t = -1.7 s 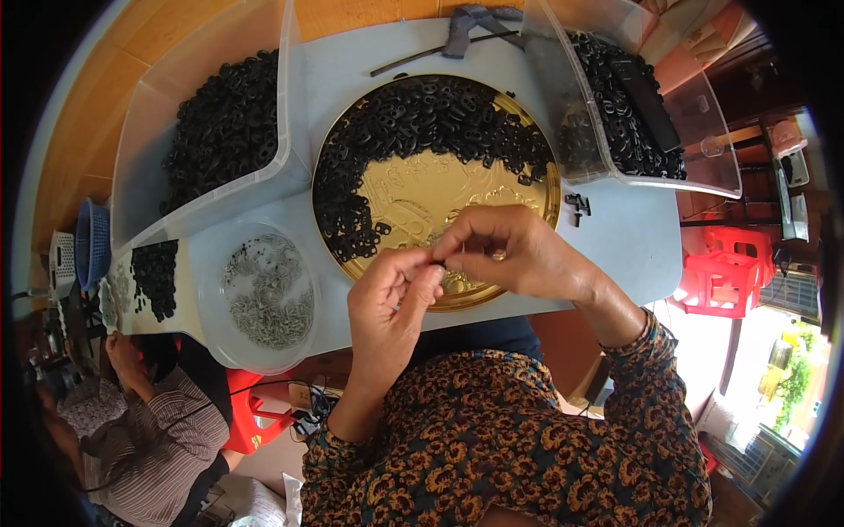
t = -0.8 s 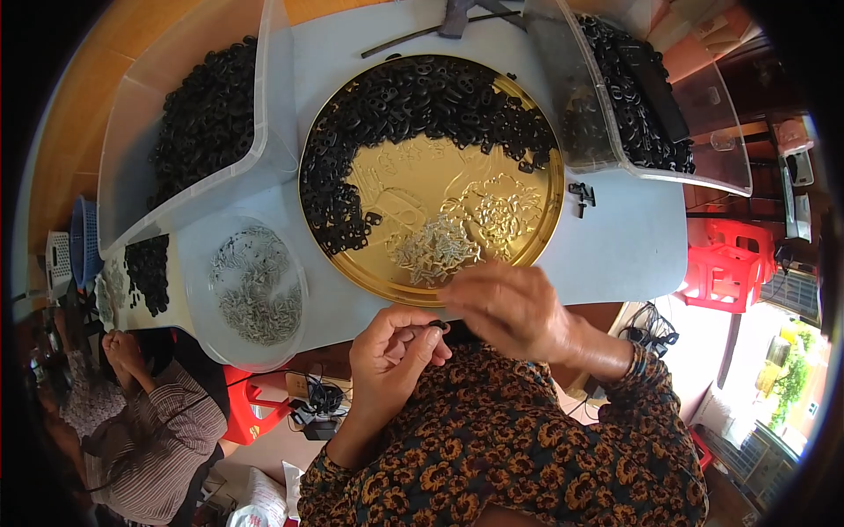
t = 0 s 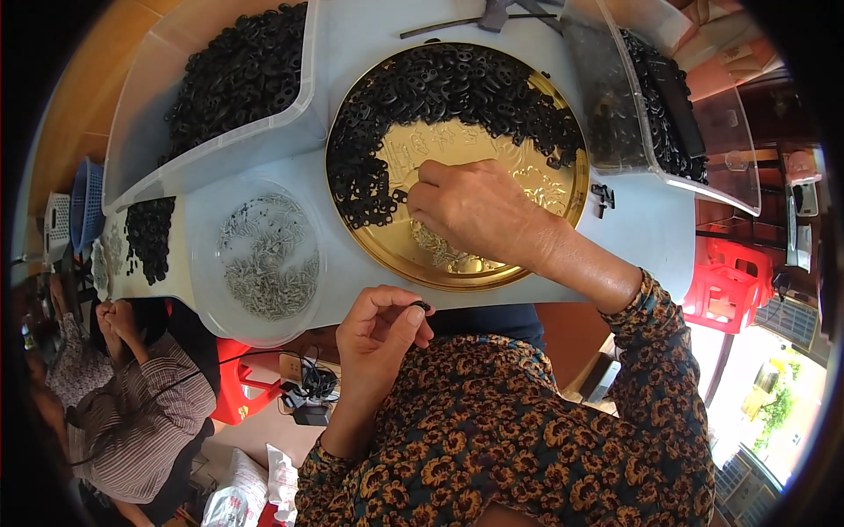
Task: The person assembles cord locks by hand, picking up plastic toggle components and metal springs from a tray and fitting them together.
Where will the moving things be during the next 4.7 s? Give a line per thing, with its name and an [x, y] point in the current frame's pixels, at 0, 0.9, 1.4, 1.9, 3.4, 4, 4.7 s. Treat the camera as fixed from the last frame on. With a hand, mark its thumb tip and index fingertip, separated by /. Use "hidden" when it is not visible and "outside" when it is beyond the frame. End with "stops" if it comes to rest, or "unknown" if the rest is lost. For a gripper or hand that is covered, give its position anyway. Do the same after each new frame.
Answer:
small black plastic toggle insert: [421, 306] [423, 296] [420, 297] [420, 296] [446, 259] [460, 255] [460, 253]
tiny metal spring: hidden hidden hidden hidden [490, 226] [467, 248] [465, 246]
left hand: [416, 310]/[413, 300] [418, 301]/[415, 286] [416, 300]/[411, 285] [415, 301]/[410, 285] [439, 262]/[438, 250] [453, 262]/[451, 245] [452, 259]/[451, 243]
right hand: [424, 211]/[434, 204] [515, 268]/[509, 258] [497, 266]/[496, 257] [507, 248]/[512, 239] [504, 234]/[495, 223] [483, 241]/[465, 242] [483, 238]/[468, 240]

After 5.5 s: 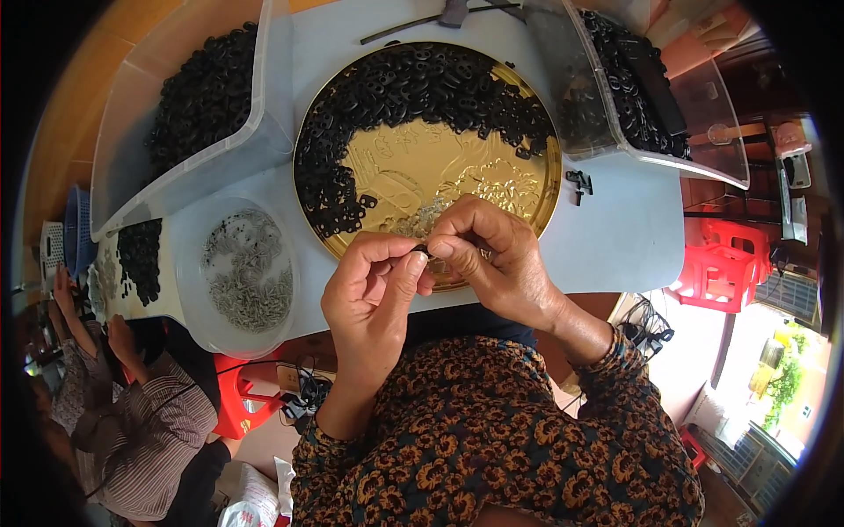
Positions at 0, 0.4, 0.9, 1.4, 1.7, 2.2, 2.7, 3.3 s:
small black plastic toggle insert: [421, 249] [421, 251] [429, 244] [422, 246] [421, 245] [424, 258] [417, 230] [423, 245]
left hand: [417, 261]/[412, 243] [420, 265]/[416, 244] [427, 255]/[423, 239] [418, 254]/[419, 235] [417, 256]/[415, 236] [419, 268]/[413, 253] [411, 237]/[411, 229] [420, 256]/[415, 244]
right hand: [440, 244]/[441, 244] [446, 240]/[436, 252] [438, 241]/[443, 238] [445, 249]/[448, 237] [441, 256]/[447, 243] [444, 264]/[450, 254] [451, 233]/[450, 227] [444, 251]/[452, 244]

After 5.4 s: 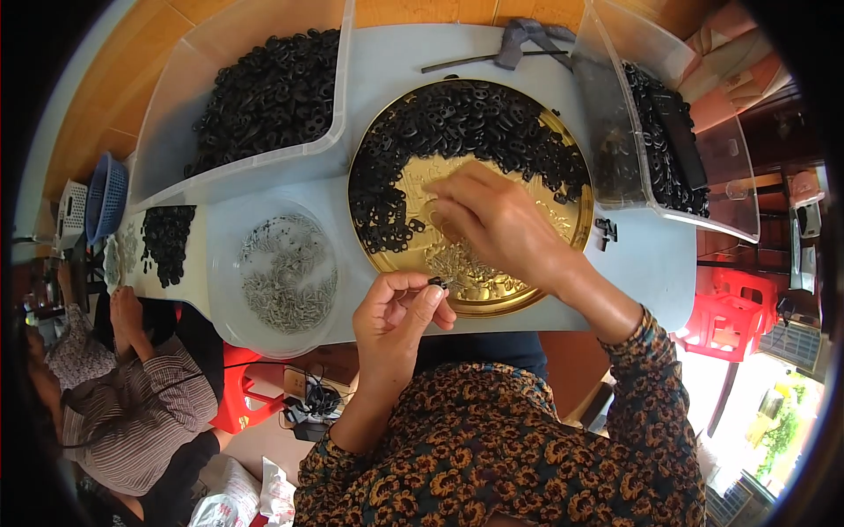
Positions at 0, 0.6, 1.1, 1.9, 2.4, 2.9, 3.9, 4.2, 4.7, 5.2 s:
small black plastic toggle insert: [438, 282] [425, 284] [430, 282] hidden hidden [430, 259] [450, 271] [457, 273] [446, 268] [448, 260]
tiny metal spring: [446, 283] [432, 286] [437, 283] hidden hidden [440, 260] [459, 273] [466, 276] [455, 271] [457, 260]
black oval cord lock housing: hidden hidden hidden [454, 165] [462, 182] [461, 208] [464, 223] [471, 219] [470, 221] [475, 228]
right hand: [447, 206]/[441, 191] [446, 192]/[443, 179] [425, 214]/[431, 202] [472, 175]/[468, 158] [469, 189]/[466, 174] [473, 217]/[465, 203] [470, 238]/[476, 219] [481, 229]/[470, 210] [484, 234]/[470, 213] [488, 237]/[479, 222]

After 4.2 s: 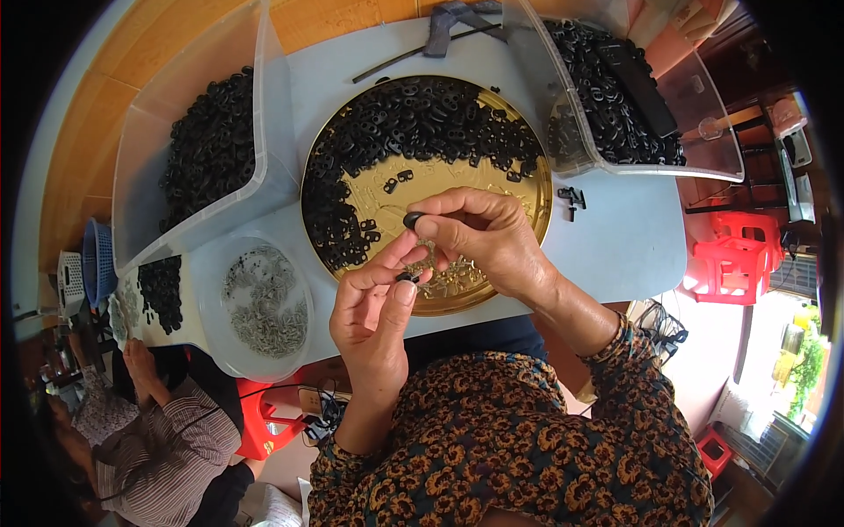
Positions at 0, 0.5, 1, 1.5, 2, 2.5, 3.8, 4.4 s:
small black plastic toggle insert: [406, 277] [395, 274] [399, 265] [401, 262] [400, 259] [399, 256] [397, 251] hidden
tiny metal spring: [415, 278] [404, 275] [408, 263] hidden hidden hidden hidden hidden
black oval cord lock housing: [414, 220] [414, 221] [422, 228] [414, 243] [411, 239] [401, 245] [395, 242] [398, 279]
left hand: [404, 284]/[398, 265] [394, 281]/[390, 260] [395, 271]/[392, 256] [400, 269]/[392, 260] [399, 266]/[391, 259] [397, 265]/[395, 260] [397, 260]/[395, 256] [411, 286]/[403, 253]
right hand: [425, 227]/[413, 211] [430, 231]/[414, 213] [434, 234]/[426, 220] [432, 250]/[427, 235] [428, 248]/[424, 233] [417, 250]/[419, 240] [410, 240]/[409, 232] [414, 267]/[396, 222]

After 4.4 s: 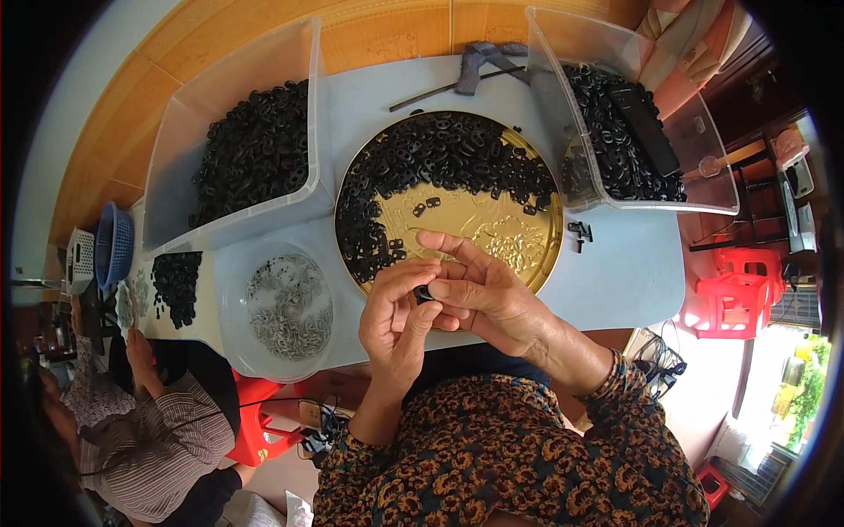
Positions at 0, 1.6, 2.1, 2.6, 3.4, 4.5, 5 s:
small black plastic toggle insert: [433, 202] [426, 204] [434, 213] [431, 215] [441, 227] [412, 334] [412, 330]
right hand: [441, 283]/[424, 243] [442, 209]/[443, 200] [447, 215]/[451, 205] [444, 213]/[443, 209] [461, 233]/[448, 221] [464, 305]/[461, 294] [461, 250]/[463, 244]

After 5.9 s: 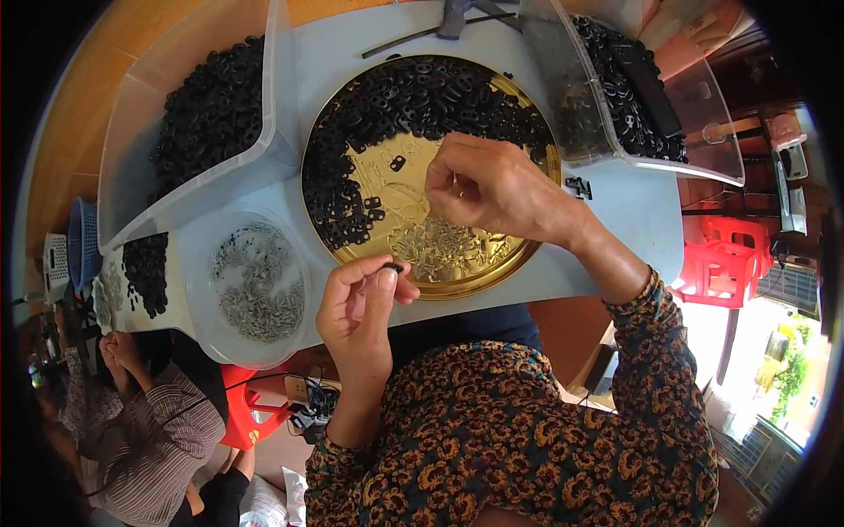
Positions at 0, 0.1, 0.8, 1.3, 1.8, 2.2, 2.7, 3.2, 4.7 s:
small black plastic toggle insert: [393, 267] [394, 255] [408, 251] [411, 252] [413, 249] [416, 248] [414, 244] [412, 241] [422, 245]
tiny metal spring: hidden [426, 216] [420, 248] [422, 247] [421, 244] [420, 241] [418, 235] [422, 235] [429, 238]
left hand: [387, 275]/[387, 258] [388, 263]/[387, 245] [403, 261]/[402, 238] [405, 262]/[404, 239] [406, 260]/[407, 238] [410, 257]/[410, 239] [402, 250]/[407, 232] [404, 247]/[401, 231] [414, 252]/[414, 239]
right hand: [448, 194]/[451, 187] [447, 212]/[449, 203] [447, 256]/[446, 239] [446, 258]/[447, 240] [443, 260]/[448, 242] [439, 258]/[446, 236] [426, 234]/[417, 232] [434, 231]/[429, 233] [440, 247]/[441, 242]

